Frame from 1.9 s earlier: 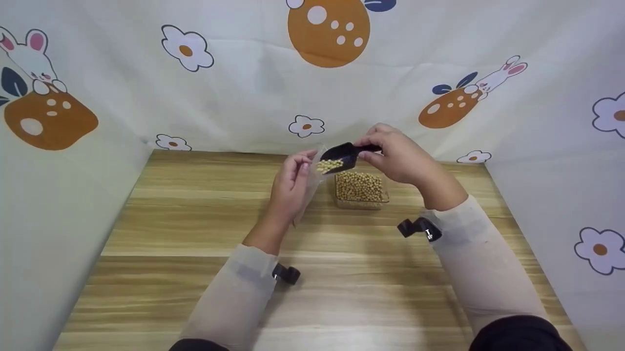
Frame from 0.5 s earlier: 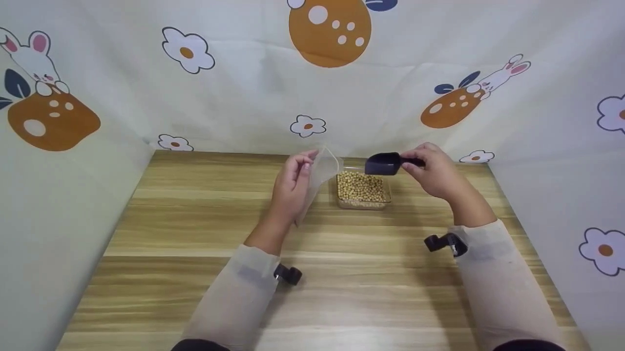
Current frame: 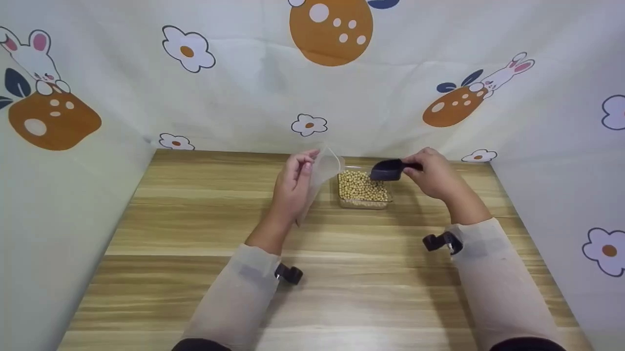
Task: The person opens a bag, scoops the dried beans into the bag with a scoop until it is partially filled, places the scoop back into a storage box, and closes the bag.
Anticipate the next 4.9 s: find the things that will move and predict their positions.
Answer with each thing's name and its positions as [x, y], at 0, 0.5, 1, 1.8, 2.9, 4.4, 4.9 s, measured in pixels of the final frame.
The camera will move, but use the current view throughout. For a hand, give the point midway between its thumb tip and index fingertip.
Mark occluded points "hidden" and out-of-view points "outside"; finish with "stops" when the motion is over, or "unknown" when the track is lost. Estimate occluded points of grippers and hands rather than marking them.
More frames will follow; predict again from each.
black plastic scoop: [389, 170] [385, 173] [378, 178] [372, 181] [368, 180] [375, 176] [379, 168]
right hand: [400, 169] [395, 172] [385, 178] [379, 183] [371, 183] [384, 181] [389, 173]

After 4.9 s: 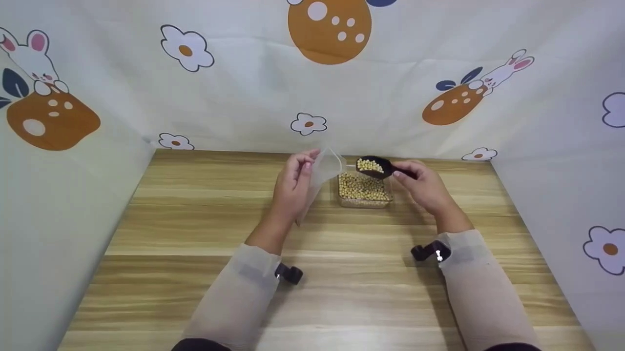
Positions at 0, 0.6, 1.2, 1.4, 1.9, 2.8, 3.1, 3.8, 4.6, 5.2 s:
black plastic scoop: [379, 167] [375, 153] [352, 153] [347, 154] [343, 153] [356, 153] [366, 154] [379, 174] [378, 188] [377, 189]
right hand: [389, 172] [386, 158] [366, 154] [360, 154] [355, 151] [371, 151] [380, 154] [392, 174] [390, 189] [388, 189]

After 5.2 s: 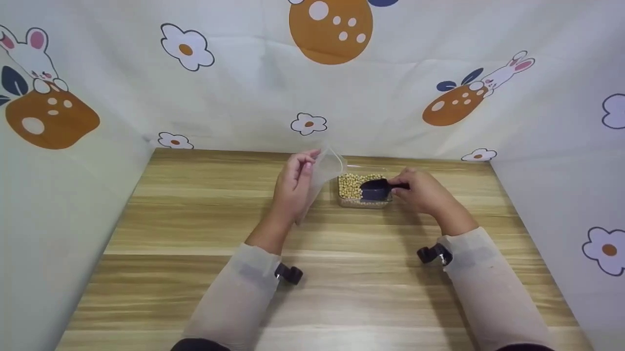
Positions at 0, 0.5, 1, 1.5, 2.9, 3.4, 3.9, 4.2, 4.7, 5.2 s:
black plastic scoop: [377, 189] [375, 189] [373, 189] [371, 189] [364, 188] [366, 186] [374, 180] [376, 175] [380, 160] [363, 154]
right hand: [387, 189] [383, 192] [382, 192] [379, 191] [368, 190] [374, 187] [384, 184] [388, 180] [393, 165] [377, 157]

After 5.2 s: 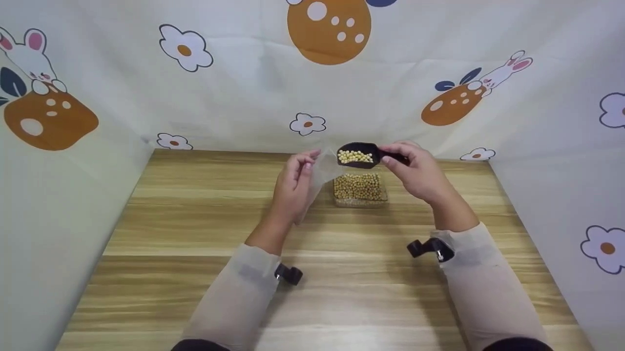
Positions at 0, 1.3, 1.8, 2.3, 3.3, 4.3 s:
black plastic scoop: [362, 154] [346, 151] [360, 150] [379, 156] [378, 173] [370, 180]
right hand: [376, 157] [359, 151] [376, 149] [393, 158] [388, 172] [378, 181]

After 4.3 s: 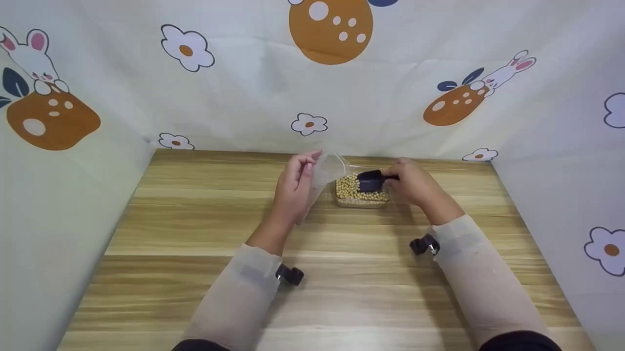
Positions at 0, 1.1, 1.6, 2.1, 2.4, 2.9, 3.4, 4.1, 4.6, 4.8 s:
black plastic scoop: [372, 180] [365, 181] [364, 182] [364, 181] [367, 178] [372, 176] [380, 172] [374, 157] [358, 155] [355, 157]
right hand: [380, 182] [369, 184] [368, 183] [369, 182] [373, 180] [383, 179] [390, 177] [386, 162] [372, 157] [367, 158]

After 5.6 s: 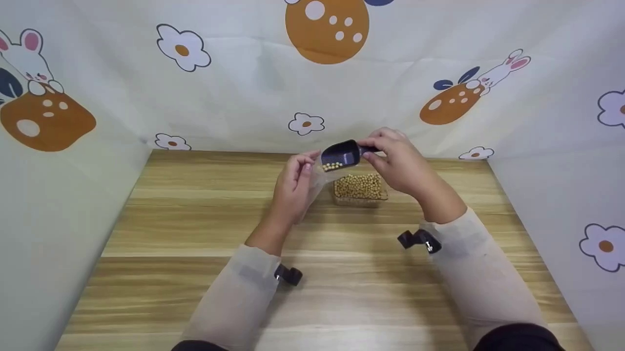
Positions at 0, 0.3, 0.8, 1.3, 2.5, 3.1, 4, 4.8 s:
black plastic scoop: [344, 154] [346, 154] [371, 157] [381, 167] [374, 189] [370, 189] [362, 189] [362, 188]
right hand: [356, 153] [360, 154] [386, 158] [395, 168] [385, 188] [379, 189] [367, 191] [367, 191]

